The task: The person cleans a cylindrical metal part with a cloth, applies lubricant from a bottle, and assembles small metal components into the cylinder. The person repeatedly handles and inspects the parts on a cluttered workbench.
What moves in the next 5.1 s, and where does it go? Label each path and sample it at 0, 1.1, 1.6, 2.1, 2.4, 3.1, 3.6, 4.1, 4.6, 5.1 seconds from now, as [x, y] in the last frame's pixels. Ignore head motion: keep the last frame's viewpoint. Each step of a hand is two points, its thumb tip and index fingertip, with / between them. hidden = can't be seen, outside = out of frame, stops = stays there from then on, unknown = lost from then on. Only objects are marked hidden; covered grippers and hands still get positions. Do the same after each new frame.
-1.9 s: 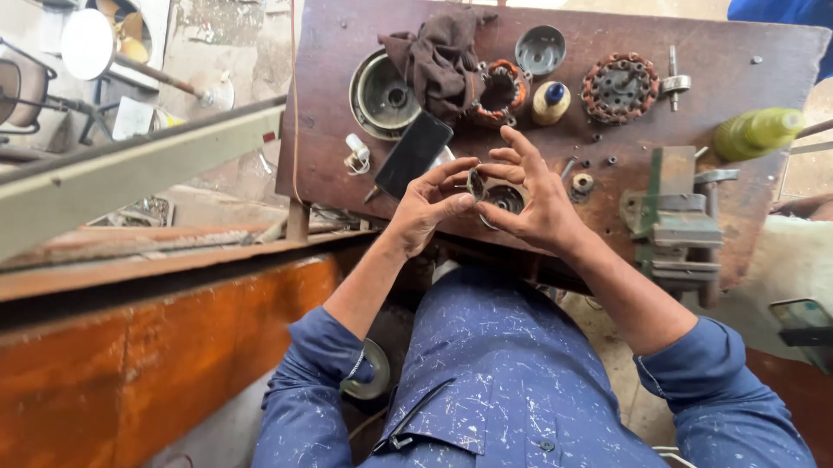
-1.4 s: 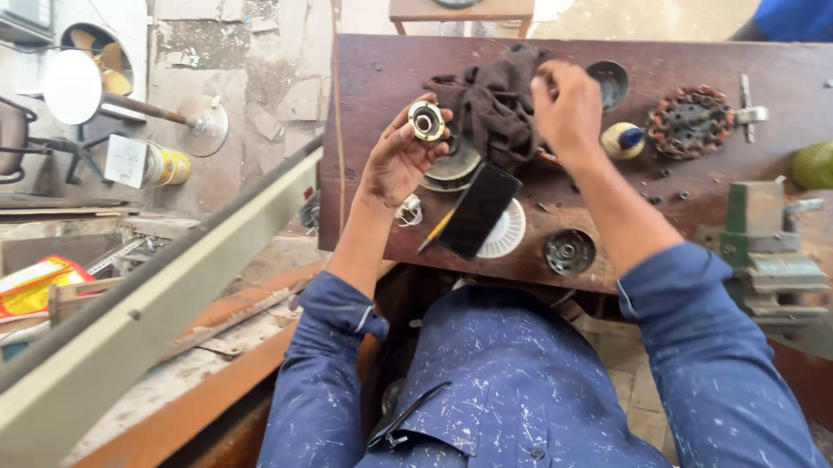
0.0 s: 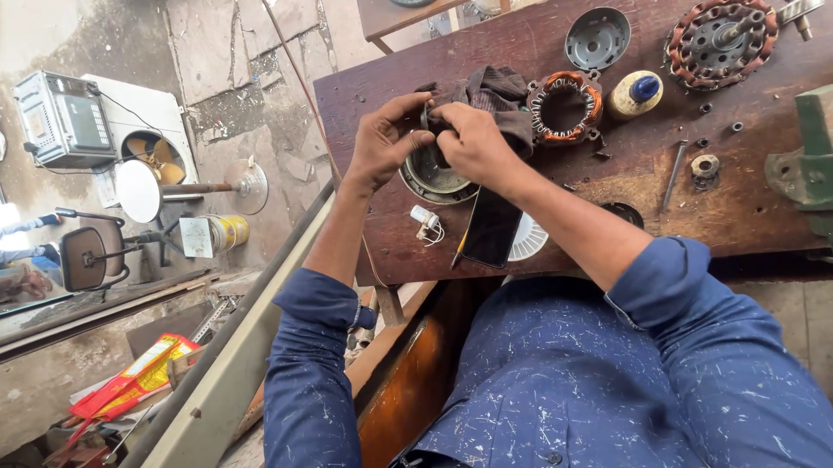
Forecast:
small silver bearing cap: [427, 117] [420, 115] [433, 117] [441, 126] [422, 119] [371, 128] [429, 149] [433, 129] [419, 136] [428, 133]
brown cloth: [492, 107] [462, 89] [462, 97] [458, 108] [464, 100] [420, 103] [451, 118] [457, 90] [460, 109] [456, 103]
left hand: [432, 138]/[427, 94] [408, 119]/[419, 96] [438, 133]/[426, 98] [443, 155]/[429, 111] [426, 148]/[417, 106] [391, 135]/[383, 111] [429, 157]/[427, 126] [432, 134]/[442, 120] [408, 112]/[424, 141] [441, 147]/[432, 116]
right hand: [447, 126]/[434, 110] [466, 101]/[462, 71] [451, 122]/[455, 97] [458, 119]/[455, 105] [437, 126]/[434, 122] [427, 134]/[435, 103] [448, 141]/[451, 110] [453, 138]/[461, 101] [445, 164]/[434, 118] [451, 155]/[454, 105]

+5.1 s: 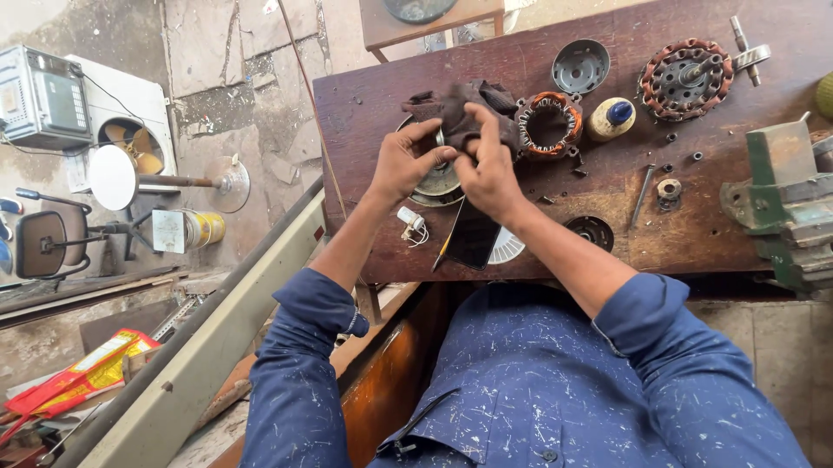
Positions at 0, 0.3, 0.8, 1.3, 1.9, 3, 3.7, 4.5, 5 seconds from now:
small silver bearing cap: [440, 137] [434, 133] [366, 125] [503, 179] [643, 234] [652, 188] [684, 224] stops
brown cloth: [469, 110] [468, 119] [427, 102] [424, 86] [441, 89] stops
tan felt ring: [669, 189] [669, 189] [669, 189] [669, 189] [669, 189] hidden [671, 178] [664, 185] [670, 209]
black star-shaped spring washer: [668, 203] [668, 203] [668, 203] [668, 203] [668, 203] hidden hidden hidden [651, 192]
left hand: [451, 151]/[444, 121] [442, 145]/[436, 101] [380, 136]/[380, 99] [369, 144]/[350, 125] [587, 235]/[585, 228] [612, 229]/[604, 216] [650, 175]/[653, 177] [648, 175]/[642, 184] [638, 178]/[632, 187]
right hand: [461, 160]/[469, 111] [467, 119]/[470, 78] [419, 115]/[416, 69] [388, 78]/[397, 33] [608, 240]/[635, 212] [640, 190]/[652, 175] [674, 175]/[670, 170] [666, 193]/[667, 170] [673, 212]/[682, 205]

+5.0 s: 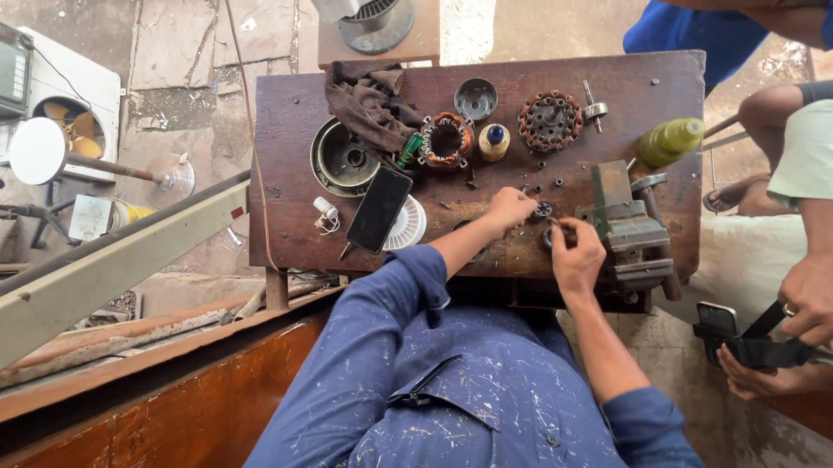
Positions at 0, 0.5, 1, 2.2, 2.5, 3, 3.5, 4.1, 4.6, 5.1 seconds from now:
brown cloth: [370, 104] [370, 104] [370, 104] [344, 102] [319, 121] [363, 106] [360, 110] [333, 101] [343, 127] [350, 131]
grey cylindrical metal cup: [475, 99] [479, 104] [453, 108] [239, 193] [272, 173] [318, 154] [277, 120] [255, 136] [309, 135] [259, 218]
tan felt ring: [553, 222] [575, 270] hidden hidden [557, 217] stops
left hand: [537, 200]/[533, 208] [461, 93]/[449, 83] [429, 106]/[420, 107] [224, 230]/[231, 173] [239, 174]/[278, 155] [309, 139]/[325, 140] [256, 124]/[282, 100] [220, 137]/[259, 120] [301, 133]/[295, 115] [229, 224]/[253, 200]
right hand: [557, 226]/[564, 220] [579, 274]/[584, 269] [522, 186]/[532, 169] [346, 87]/[349, 90] [315, 146]/[313, 141] [337, 181]/[323, 162] [356, 139]/[356, 114] [341, 120]/[336, 105] [331, 138]/[319, 128] [489, 97]/[483, 99]

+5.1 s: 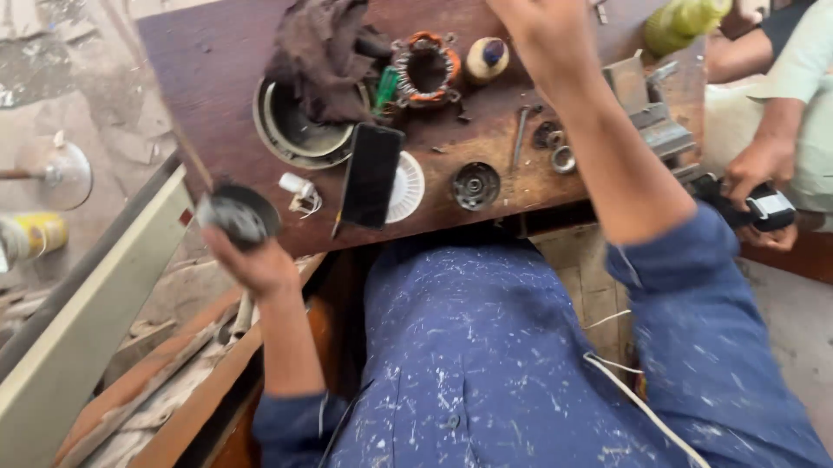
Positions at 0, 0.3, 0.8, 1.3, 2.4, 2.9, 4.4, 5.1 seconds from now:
grey cylindrical metal cup: [238, 218] [401, 257] [474, 205] [492, 204] [438, 203] [458, 202] stops
cream oil bottle with blue nozzle: [487, 58] [487, 58] [487, 58] [487, 58] [510, 187] [506, 211] [497, 221] [484, 227]
tan felt ring: [556, 138] [545, 144] [527, 164] [487, 201] [435, 206] [452, 207] stops
left hand: [208, 237]/[221, 198] [353, 226]/[429, 224] [439, 180]/[487, 189] [462, 174]/[503, 193] [399, 187]/[452, 189] [422, 179]/[471, 190] [419, 181]/[469, 186] [422, 178]/[473, 182]
right hand: [485, 13]/[475, 17] [546, 150]/[553, 132] [537, 165]/[538, 159] [496, 200]/[498, 189] [504, 209]/[519, 160] [498, 226]/[512, 172] [496, 232]/[507, 182] [488, 234]/[498, 187]

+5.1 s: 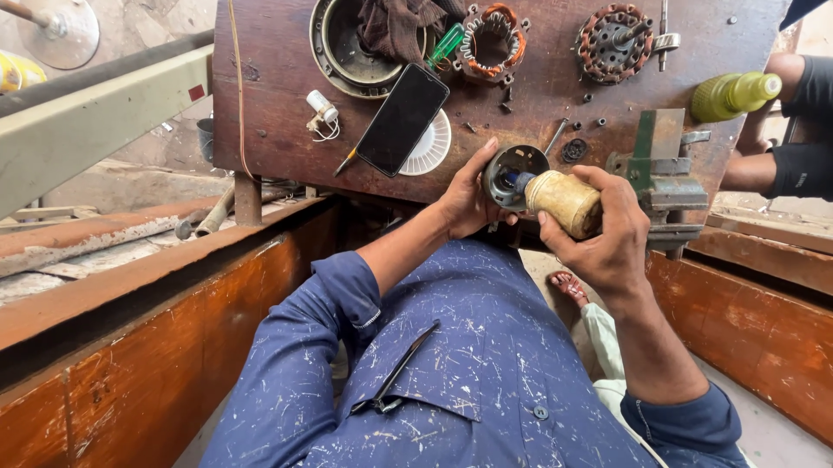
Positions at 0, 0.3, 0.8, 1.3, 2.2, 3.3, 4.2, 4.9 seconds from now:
grey cylindrical metal cup: [517, 178] [513, 179] [513, 179] [513, 174] [503, 177] [476, 184] [511, 184] [535, 194]
cream oil bottle with blue nozzle: [562, 202] [569, 200] [572, 203] [561, 212] [607, 185] [559, 56] stops
left hand: [491, 141]/[534, 165] [489, 142]/[530, 168] [488, 140]/[532, 171] [487, 137]/[531, 163] [476, 138]/[521, 167] [448, 143]/[512, 172] [486, 146]/[531, 176] [521, 154]/[549, 190]
right hand: [547, 216]/[579, 171] [552, 210]/[587, 167] [555, 215]/[589, 172] [546, 224]/[578, 180] [614, 199]/[631, 169] [599, 162]/[607, 149] [560, 178]/[565, 161] [541, 205]/[545, 183]

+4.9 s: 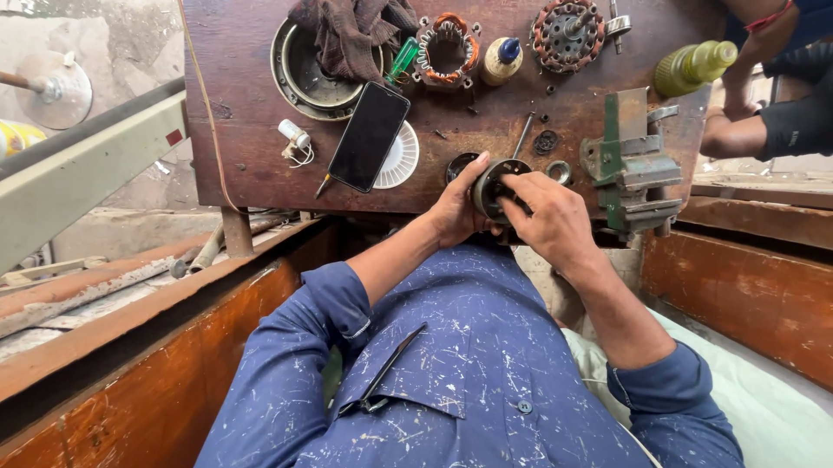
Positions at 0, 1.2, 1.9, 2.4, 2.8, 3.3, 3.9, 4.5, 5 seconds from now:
small silver bearing cap: [558, 172] [558, 172] [557, 184] [555, 195] [553, 206] [557, 174] stops
grey cylindrical metal cup: [502, 190] [501, 189] [439, 198] [478, 203] [511, 196] [465, 195] [463, 193] [482, 193] [492, 194]
black star-shaped spring washer: [545, 142] [545, 142] [545, 142] [545, 142] [545, 142] [545, 142] [546, 142] [525, 180] [489, 192]
small metal bushing: hidden hidden [431, 201] [470, 204] [496, 199] [454, 198] [459, 197] [472, 196] hidden
left hand: [483, 154]/[516, 184] [475, 150]/[512, 176] [411, 161]/[474, 191] [451, 161]/[503, 192] [489, 153]/[536, 188] [438, 157]/[489, 185] [430, 160]/[481, 189] [457, 156]/[499, 186] [467, 161]/[503, 184]
right hand: [507, 200]/[508, 179] [545, 180]/[547, 171] [544, 179]/[565, 143] [549, 215]/[571, 192] [542, 226]/[553, 202] [541, 185]/[557, 175] [556, 138]/[562, 133] [536, 181]/[536, 177] [494, 206]/[497, 196]

